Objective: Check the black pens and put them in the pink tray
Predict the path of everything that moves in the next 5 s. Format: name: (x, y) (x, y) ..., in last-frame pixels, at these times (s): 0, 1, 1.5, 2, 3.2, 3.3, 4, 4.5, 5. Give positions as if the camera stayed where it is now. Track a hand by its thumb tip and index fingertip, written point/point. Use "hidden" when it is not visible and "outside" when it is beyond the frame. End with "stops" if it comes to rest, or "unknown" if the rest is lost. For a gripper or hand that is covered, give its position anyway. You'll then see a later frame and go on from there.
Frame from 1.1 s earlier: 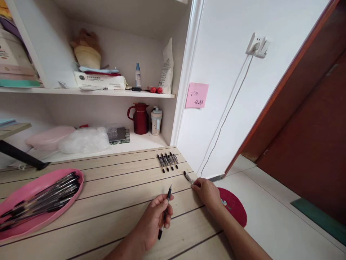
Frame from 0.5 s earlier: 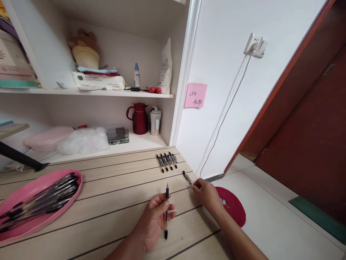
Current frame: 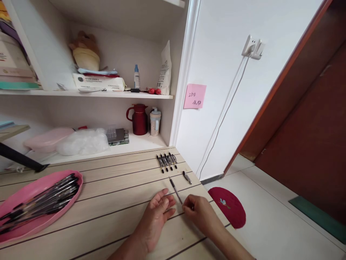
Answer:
black pen with clear barrel: (178, 195) (190, 185) (188, 187) (188, 187) (188, 187) (188, 187) hidden hidden hidden
black pen with clear barrel: hidden hidden hidden hidden (147, 214) (147, 213) (147, 221) stops
black and clear pen cap: hidden hidden hidden hidden (153, 190) (154, 189) (180, 182) stops
left hand: (167, 200)/(169, 192) (170, 203)/(171, 198) (75, 187)/(81, 175) (48, 195)/(51, 196) (153, 207)/(156, 205) (153, 208)/(156, 202) (152, 211)/(157, 202) stops
right hand: (188, 208)/(187, 212) (194, 191)/(196, 194) (170, 209)/(171, 214) (152, 210)/(153, 214) (152, 187)/(152, 194) (154, 184)/(153, 189) (184, 186)/(184, 186) (184, 187)/(186, 188) (184, 188)/(188, 190)

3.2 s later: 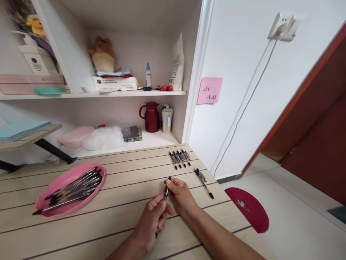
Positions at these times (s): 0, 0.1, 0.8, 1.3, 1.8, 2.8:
black pen with clear barrel: (163, 206) (164, 206) (164, 213) stops
black and clear pen cap: (168, 184) (169, 183) (194, 178) (196, 180) (195, 179) (195, 176)
right hand: (168, 181)/(168, 188) (170, 178)/(168, 183) (199, 183)/(199, 183) (199, 184)/(201, 185) (199, 185)/(203, 187) (195, 181)/(199, 186)

